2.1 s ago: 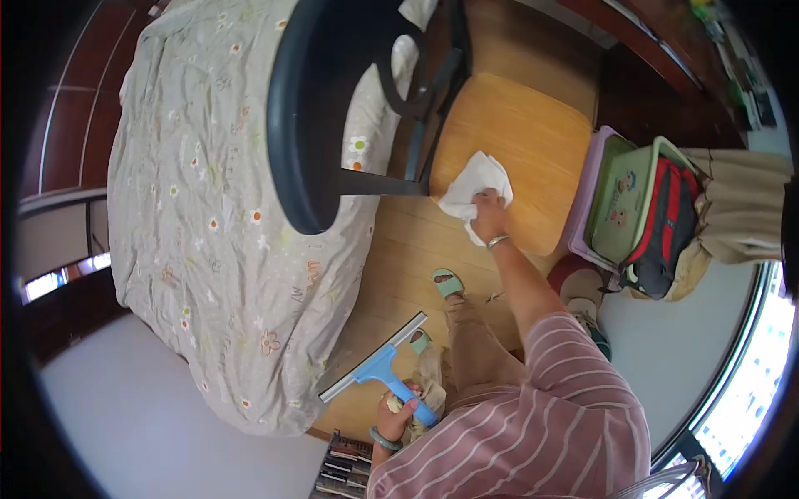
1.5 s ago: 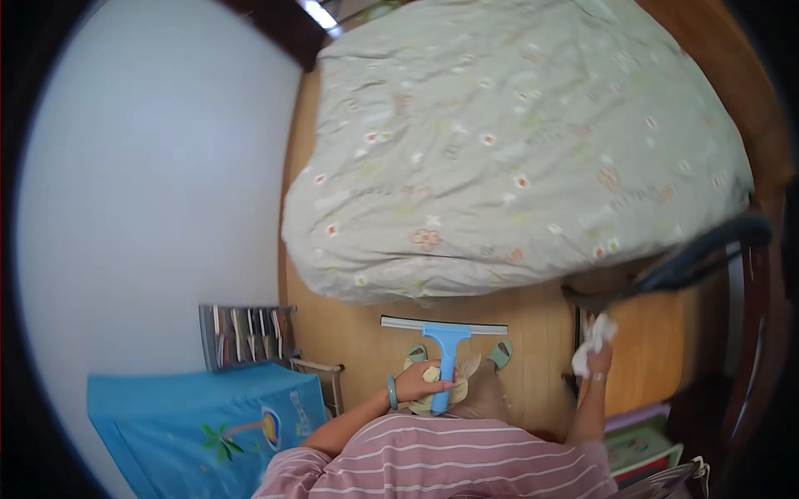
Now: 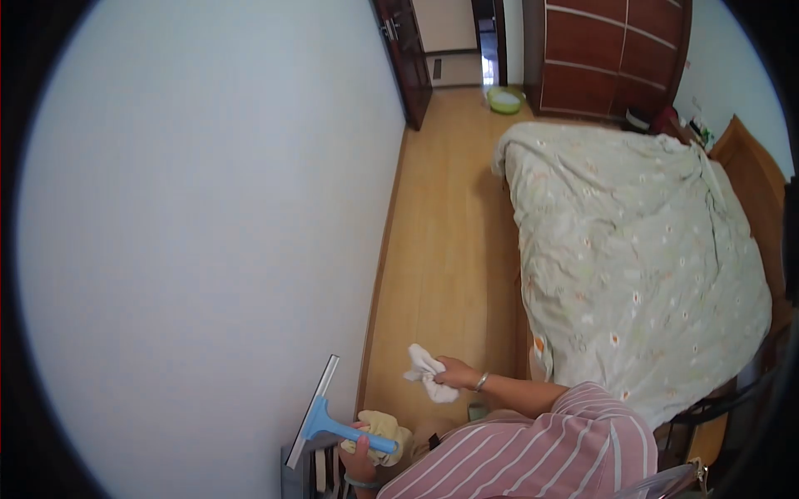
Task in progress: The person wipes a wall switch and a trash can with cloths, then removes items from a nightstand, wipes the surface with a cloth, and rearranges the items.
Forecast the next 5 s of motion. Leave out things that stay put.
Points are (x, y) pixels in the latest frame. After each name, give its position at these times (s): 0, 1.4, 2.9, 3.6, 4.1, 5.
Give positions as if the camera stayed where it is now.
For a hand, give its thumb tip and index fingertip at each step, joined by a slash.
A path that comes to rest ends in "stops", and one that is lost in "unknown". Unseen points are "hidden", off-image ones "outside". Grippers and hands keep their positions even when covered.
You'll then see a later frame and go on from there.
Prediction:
white cloth: (429, 373) (440, 100) (476, 52) (409, 16) (410, 18) (409, 23)
blue squeegee: (323, 420) (397, 82) (434, 51) (429, 49) (428, 46) (433, 38)
yellow cloth: (378, 435) (411, 94) (442, 54) stops
left hand: (365, 439)/(361, 426) (405, 90)/(407, 90) (442, 52)/(442, 54) stops
right hand: (435, 381)/(432, 370) (443, 93)/(441, 96) (475, 48)/(476, 50) (417, 18)/(412, 14) (412, 19)/(411, 14) (433, 30)/(434, 30)

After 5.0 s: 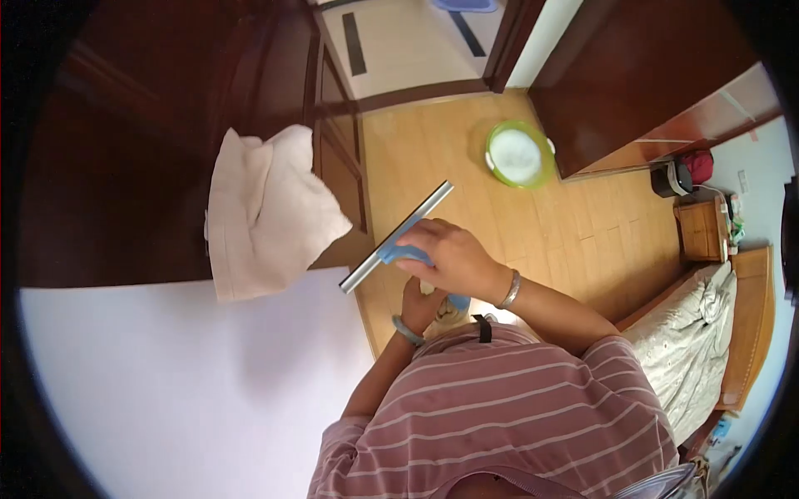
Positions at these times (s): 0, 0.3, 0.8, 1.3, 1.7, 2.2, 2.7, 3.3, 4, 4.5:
white cloth: (268, 212) (265, 210) (269, 145) (579, 195) (579, 143) (555, 125) (520, 59) outside outside outside
blue squeegee: (399, 246) (408, 240) (404, 251) (402, 191) (464, 86) (416, 47) (399, 9) outside outside outside
yellow cloth: (447, 308) (442, 310) (452, 305) (444, 227) (505, 147) (442, 100) (431, 33) (407, 1) outside outside
left hand: (446, 282)/(434, 268) (445, 288)/(438, 276) (448, 285)/(443, 276) (437, 212)/(432, 205) (484, 112)/(483, 112) (433, 69)/(443, 91) (417, 21)/(415, 22) outside outside outside
right hand: (407, 267)/(407, 243) (342, 266)/(295, 207) (310, 124)/(320, 95) (599, 190)/(583, 185) (597, 140)/(578, 135) (578, 129)/(558, 121) (537, 58)/(524, 59) outside outside outside

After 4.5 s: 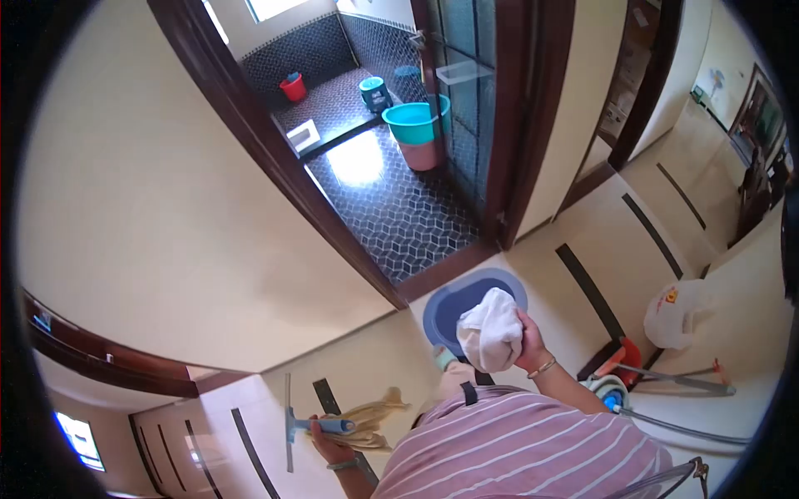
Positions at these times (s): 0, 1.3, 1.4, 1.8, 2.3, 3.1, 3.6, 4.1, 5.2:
white cloth: (489, 329) (357, 165) (337, 164) (263, 183) (221, 208) (231, 203) stops
blue squeegee: (298, 424) hidden hidden hidden hidden (441, 219) (401, 181) (330, 139) (227, 214)
yellow cloth: (366, 422) hidden hidden hidden hidden (410, 204) (420, 196) hidden (350, 181)
left hand: (312, 423)/(314, 416) (345, 368)/(349, 371) (342, 355)/(346, 359) (356, 310)/(360, 328) (413, 221)/(420, 248) (407, 198)/(421, 226) (392, 195)/(389, 222) (366, 180)/(359, 206) (360, 175)/(352, 197)
right hand: (520, 307)/(496, 306) (357, 146)/(350, 158) (337, 148)/(331, 157) (275, 176)/(263, 178) (225, 216)/(212, 215) (381, 178)/(378, 195) (386, 154)/(371, 157) (338, 141)/(323, 139) (241, 213)/(239, 213)

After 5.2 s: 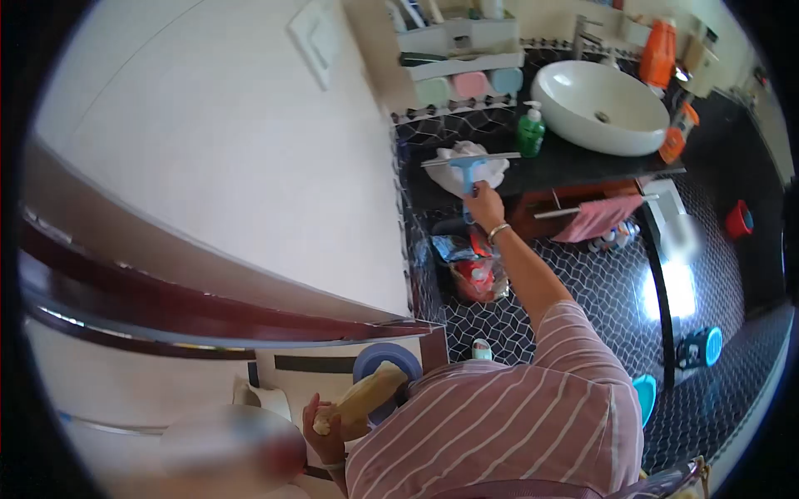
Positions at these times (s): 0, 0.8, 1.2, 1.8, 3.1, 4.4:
yellow cloth: (362, 399) (325, 450) (291, 455) (237, 380) (162, 269) (122, 294)
left hand: (338, 415)/(317, 396) (322, 442)/(299, 435) (278, 451)/(270, 446) (216, 377)/(213, 369) (150, 275)/(153, 266) (115, 299)/(117, 300)
right hand: (466, 194)/(476, 187) (469, 160)/(473, 154) (427, 295)/(425, 285) (255, 380)/(255, 374) (165, 266)/(169, 271) (124, 282)/(127, 286)

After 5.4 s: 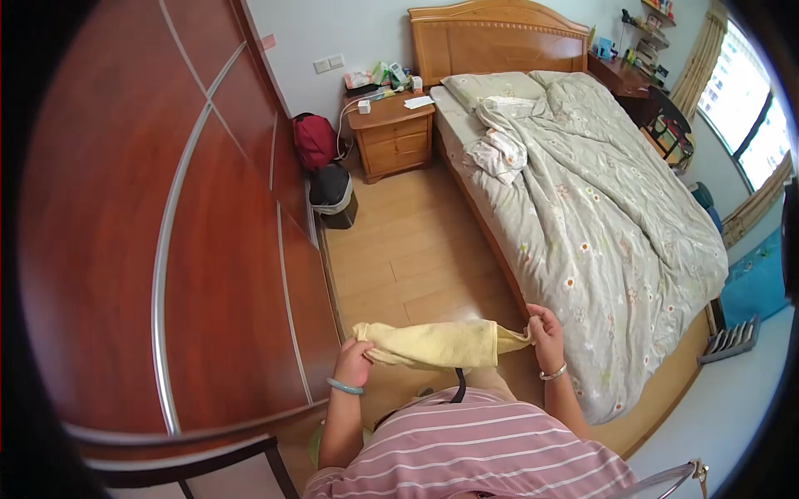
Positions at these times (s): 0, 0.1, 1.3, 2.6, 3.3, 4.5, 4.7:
yellow cloth: (437, 343) (437, 320) (399, 58) (389, 38) (406, 46) (417, 19) (420, 20)
left hand: (370, 342)/(376, 331) (379, 317)/(385, 303) (358, 55)/(361, 52) (366, 41)/(365, 45) (378, 50)/(385, 56) (410, 26)/(410, 29) (416, 23)/(416, 26)
right hand: (531, 319)/(527, 309) (523, 301)/(518, 294) (426, 55)/(420, 57) (390, 28)/(387, 27) (415, 35)/(413, 34) (414, 10)/(414, 9) (419, 18)/(417, 16)

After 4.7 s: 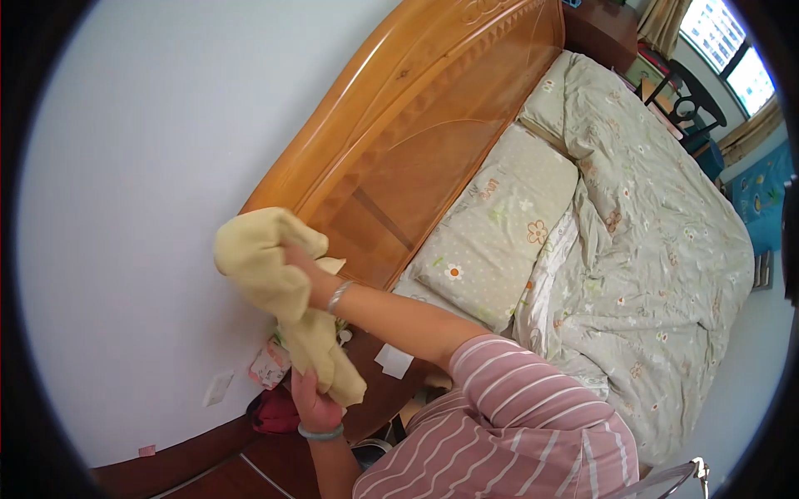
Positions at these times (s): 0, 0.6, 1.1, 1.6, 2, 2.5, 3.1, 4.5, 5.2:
yellow cloth: (285, 287) (322, 315) (414, 344) (395, 410) (357, 416) (353, 387) (354, 382) (251, 418) (242, 426)
left hand: (311, 369)/(306, 342) (341, 378)/(333, 351) (399, 400)/(397, 381) (361, 422)/(368, 410) (337, 419)/(341, 406) (349, 413)/(351, 402) (326, 427)/(326, 419) (268, 432)/(273, 416) (256, 443)/(263, 428)
right hand: (268, 258)/(254, 239) (304, 311)/(296, 278) (418, 327)/(413, 305) (403, 411)/(400, 404) (352, 416)/(349, 410) (363, 388)/(357, 378) (354, 361)/(350, 359) (225, 400)/(213, 395) (222, 407)/(209, 404)

